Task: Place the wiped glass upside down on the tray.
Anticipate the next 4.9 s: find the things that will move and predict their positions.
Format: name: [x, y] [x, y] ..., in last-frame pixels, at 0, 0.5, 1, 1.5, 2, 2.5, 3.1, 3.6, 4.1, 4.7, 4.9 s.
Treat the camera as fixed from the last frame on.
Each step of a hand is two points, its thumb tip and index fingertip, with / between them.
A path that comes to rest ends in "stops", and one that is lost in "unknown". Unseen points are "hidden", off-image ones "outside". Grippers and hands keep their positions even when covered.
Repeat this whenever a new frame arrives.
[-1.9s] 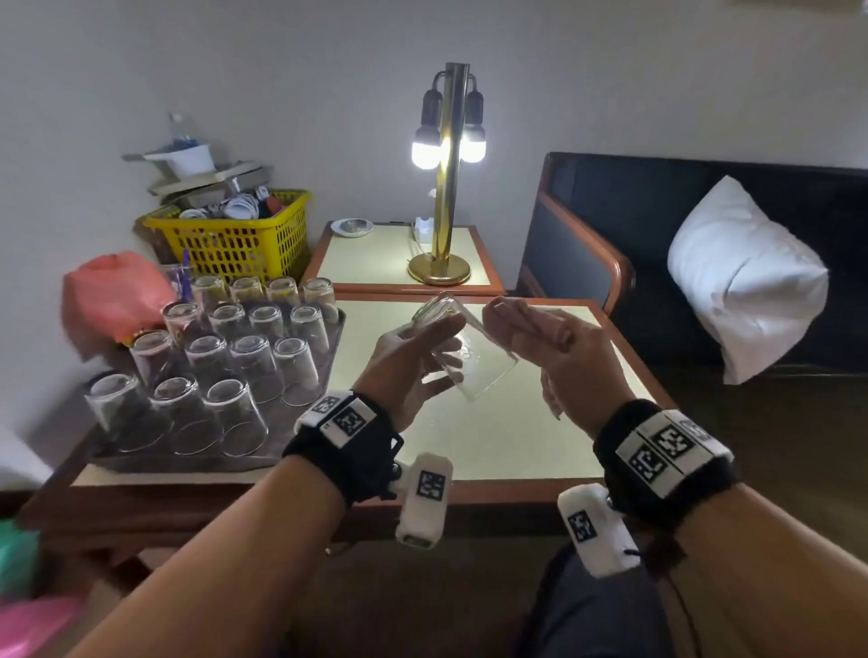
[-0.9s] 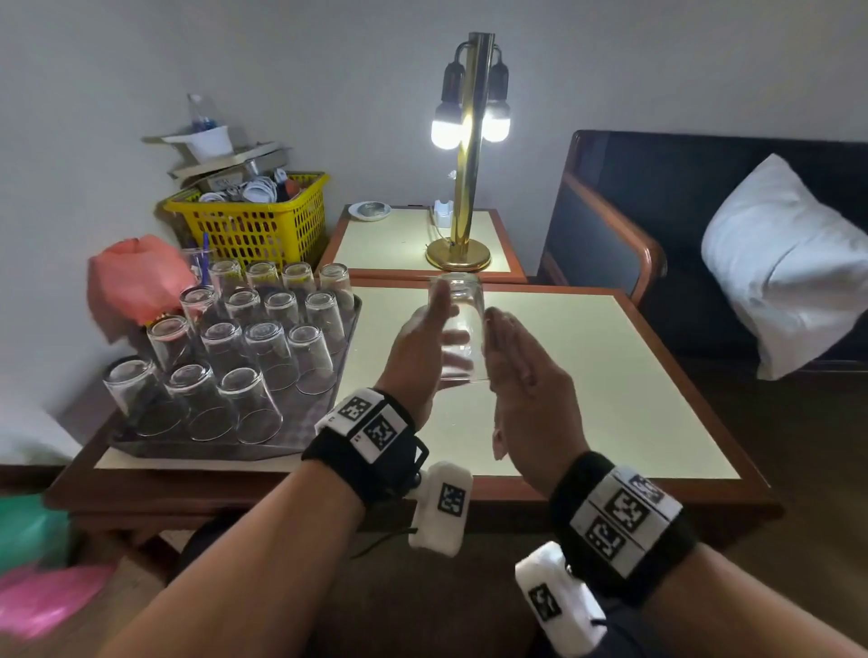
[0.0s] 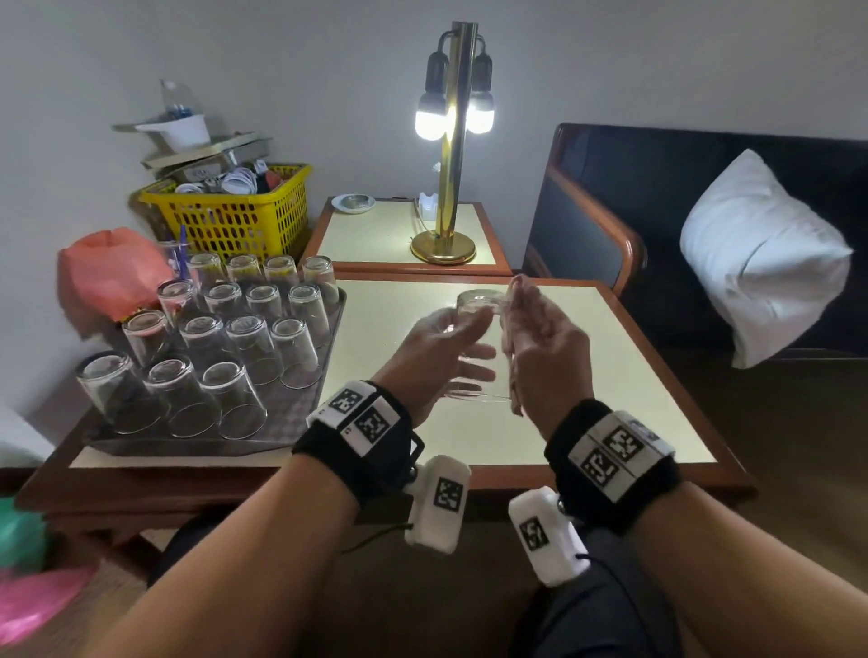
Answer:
clear drinking glass: [481, 345] [471, 336] [456, 318] [450, 324] [438, 320] [441, 323] [445, 310] [436, 320] [468, 333] [439, 318] [468, 332]
small pinkish-brown cloth: [518, 319] [508, 322] [497, 323] [491, 332] [482, 331] [485, 334] [489, 328] [481, 322] [508, 324] [485, 332] [506, 319]
left hand: [478, 295]/[479, 318] [466, 291]/[473, 314] [458, 281]/[470, 306] [450, 282]/[465, 312] [444, 274]/[455, 306] [456, 282]/[456, 308] [446, 273]/[460, 303] [465, 282]/[462, 301] [477, 300]/[471, 316] [454, 282]/[460, 309] [477, 298]/[472, 316]
right hand: [510, 303]/[507, 280] [495, 299]/[492, 282] [488, 310]/[493, 279] [485, 320]/[488, 290] [479, 321]/[480, 290] [487, 320]/[485, 294] [485, 322]/[489, 290] [482, 308]/[477, 286] [497, 311]/[495, 286] [484, 319]/[484, 291] [496, 304]/[497, 281]

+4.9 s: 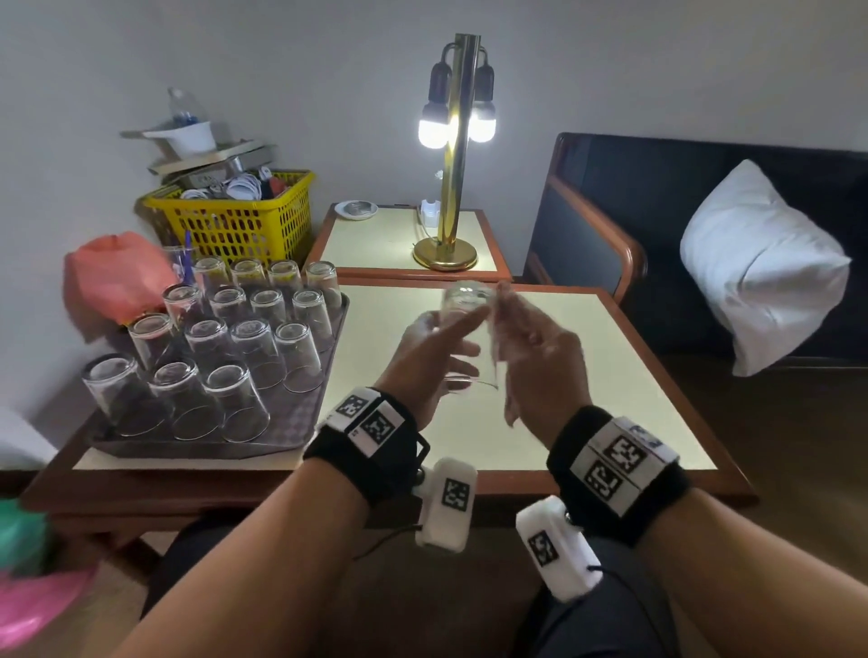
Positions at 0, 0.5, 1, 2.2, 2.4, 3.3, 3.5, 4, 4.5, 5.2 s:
clear drinking glass: [469, 335] [473, 333] [471, 329] [460, 312] [482, 332] [443, 318] [465, 341] [476, 336] [459, 323] [443, 330]
small pinkish-brown cloth: [507, 323] [509, 314] [507, 318] [500, 311] [520, 315] [483, 318] [501, 322] [512, 317] [497, 322] [485, 333]
left hand: [479, 302]/[473, 320] [468, 297]/[466, 314] [467, 289]/[474, 311] [467, 276]/[473, 300] [483, 296]/[482, 319] [456, 278]/[458, 301] [460, 301]/[458, 319] [478, 304]/[475, 323] [451, 285]/[466, 309] [467, 287]/[466, 309]
right hand: [497, 308]/[499, 285] [501, 296]/[502, 272] [499, 296]/[502, 275] [499, 294]/[495, 274] [512, 296]/[513, 276] [484, 302]/[480, 280] [490, 306]/[490, 284] [502, 304]/[503, 278] [488, 304]/[489, 280] [484, 319]/[484, 292]

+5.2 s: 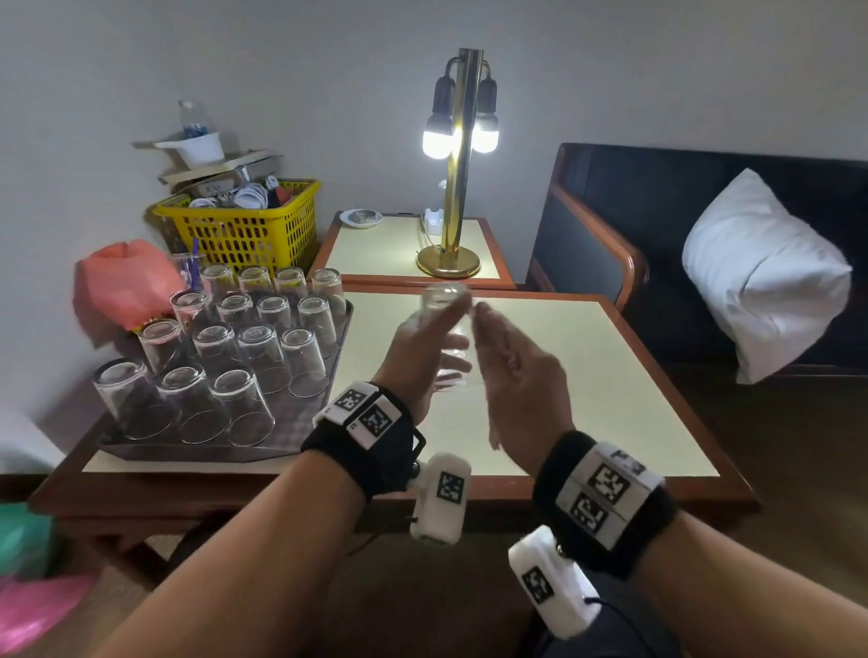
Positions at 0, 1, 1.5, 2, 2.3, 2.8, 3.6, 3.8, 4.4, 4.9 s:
clear drinking glass: [446, 336] [479, 353] [452, 340] [454, 368] [438, 373] [440, 378] [446, 379] [446, 378] [463, 375] [463, 373]
small pinkish-brown cloth: [488, 339] [515, 327] [490, 337] [482, 325] [458, 347] [453, 347] [452, 350] [467, 352] [476, 343] [485, 342]
left hand: [471, 295]/[469, 316] [477, 319]/[477, 329] [459, 310]/[460, 323] [485, 382]/[446, 339] [468, 393]/[425, 338] [469, 400]/[426, 344] [475, 404]/[436, 348] [473, 403]/[432, 343] [487, 397]/[449, 337] [485, 395]/[448, 334]
right hand: [487, 326]/[487, 299] [504, 312]/[510, 285] [484, 319]/[487, 297] [476, 334]/[457, 320] [453, 367]/[434, 350] [454, 372]/[433, 351] [453, 375]/[436, 352] [474, 372]/[453, 349] [483, 363]/[465, 342] [491, 356]/[473, 336]

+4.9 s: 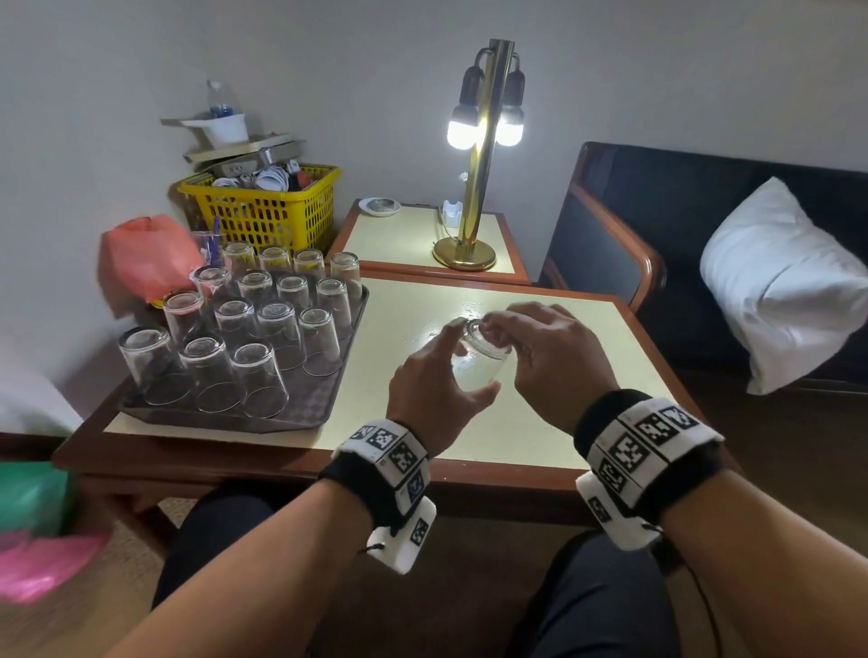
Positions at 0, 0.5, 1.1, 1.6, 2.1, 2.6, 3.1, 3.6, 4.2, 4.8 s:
clear drinking glass: [479, 358] [462, 358] [468, 359] [458, 349] [454, 348] [440, 336] [471, 350] [482, 328] [471, 330] [467, 333]
small pinkish-brown cloth: [503, 328] [489, 335] [489, 333] [493, 329] [492, 316] [497, 353] [479, 358] [490, 333] [475, 336] [475, 340]
left hand: [499, 381]/[466, 320] [489, 380]/[453, 322] [488, 383]/[457, 321] [482, 371]/[449, 312] [485, 348]/[434, 290] [443, 298]/[418, 312] [481, 312]/[439, 318] [487, 287]/[453, 287] [484, 288]/[442, 276] [473, 292]/[442, 282]
right hand: [508, 343]/[492, 322] [491, 344]/[475, 329] [493, 344]/[478, 326] [495, 338]/[478, 323] [490, 319]/[475, 309] [464, 345]/[480, 338] [483, 402]/[448, 339] [485, 380]/[455, 304] [465, 390]/[433, 328] [447, 387]/[429, 328]

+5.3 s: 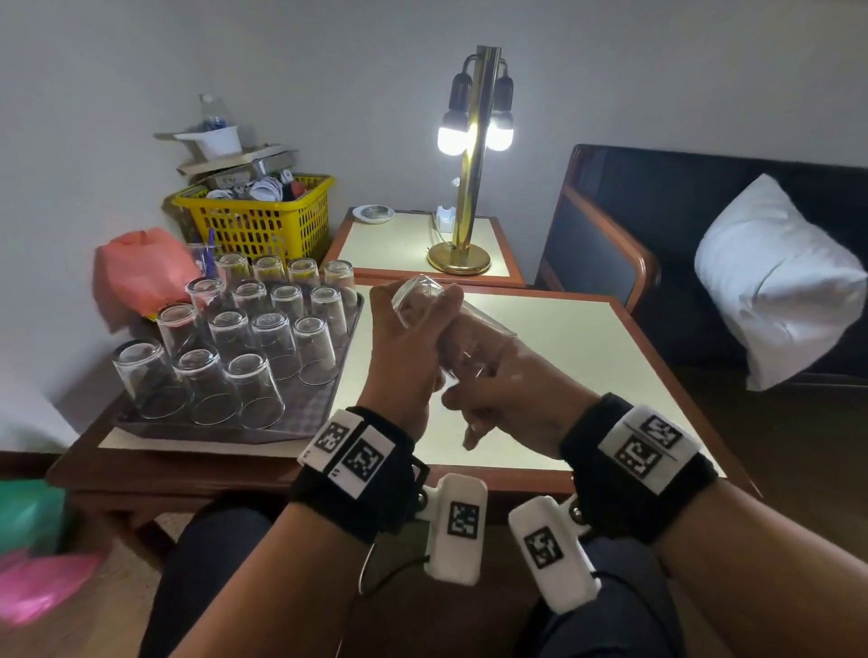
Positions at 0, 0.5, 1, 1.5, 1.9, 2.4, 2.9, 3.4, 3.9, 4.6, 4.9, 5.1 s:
clear drinking glass: [453, 330] [449, 329] [449, 334] [455, 340] [464, 343] [464, 345] [469, 338] [467, 341] [459, 336] [458, 331] stops
small pinkish-brown cloth: [462, 338] [460, 343] [457, 344] [465, 351] [472, 354] [471, 350] [477, 349] [474, 349] [467, 344] [469, 339] stops
left hand: [463, 288]/[429, 278] [464, 290]/[425, 282] [459, 290]/[425, 289] [471, 296]/[429, 295] [471, 305]/[433, 297] [462, 297]/[438, 295] [477, 300]/[441, 298] [471, 298]/[435, 293] [464, 293]/[432, 285] [470, 294]/[440, 287] [456, 288]/[421, 281] [460, 294]/[431, 285]
right hand: [441, 398]/[417, 328] [444, 398]/[416, 337] [440, 400]/[413, 336] [449, 410]/[419, 335] [462, 398]/[422, 334] [467, 394]/[424, 333] [473, 391]/[433, 326] [465, 397]/[427, 338] [459, 390]/[427, 315] [444, 403]/[423, 340] [453, 393]/[419, 314] [442, 397]/[420, 341]

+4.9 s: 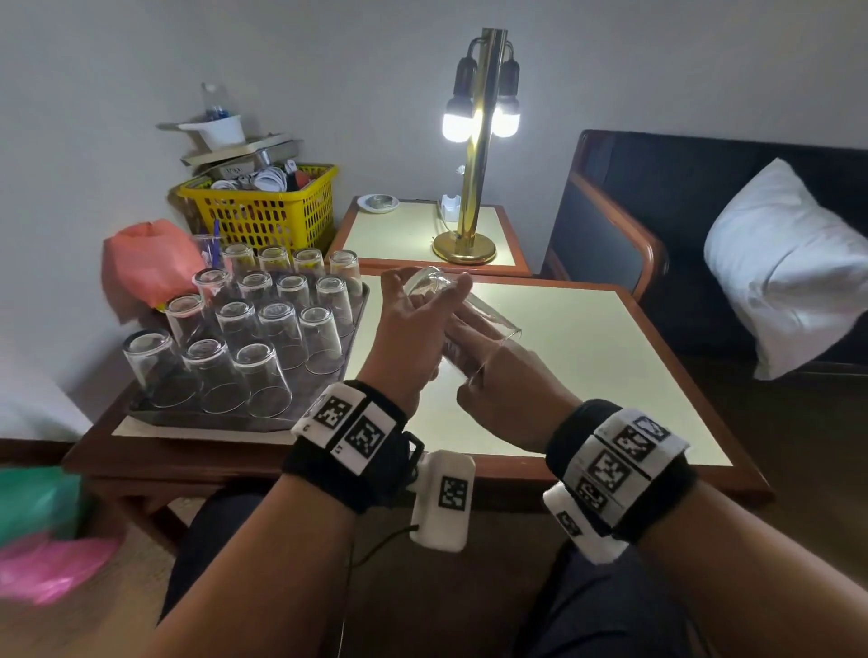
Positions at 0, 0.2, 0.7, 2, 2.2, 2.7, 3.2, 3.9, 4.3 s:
clear drinking glass: [461, 320] [461, 316] [460, 325] [461, 331] [465, 316] [454, 319] [452, 327] [450, 334] [449, 335]
small pinkish-brown cloth: [469, 327] [471, 325] [471, 334] [470, 341] [477, 325] [466, 328] [463, 336] [454, 341] [456, 342]
left hand: [461, 277]/[426, 270] [466, 283]/[436, 273] [473, 292]/[443, 280] [467, 289]/[432, 279] [479, 284]/[441, 266] [464, 292]/[434, 274] [463, 300]/[428, 287] [440, 292]/[415, 290] [439, 298]/[420, 300]
right hand: [459, 382]/[424, 303] [448, 386]/[425, 330] [448, 395]/[427, 337] [463, 385]/[419, 330] [445, 378]/[425, 329] [439, 389]/[419, 333] [436, 390]/[416, 336] [452, 385]/[412, 316] [438, 389]/[413, 323]

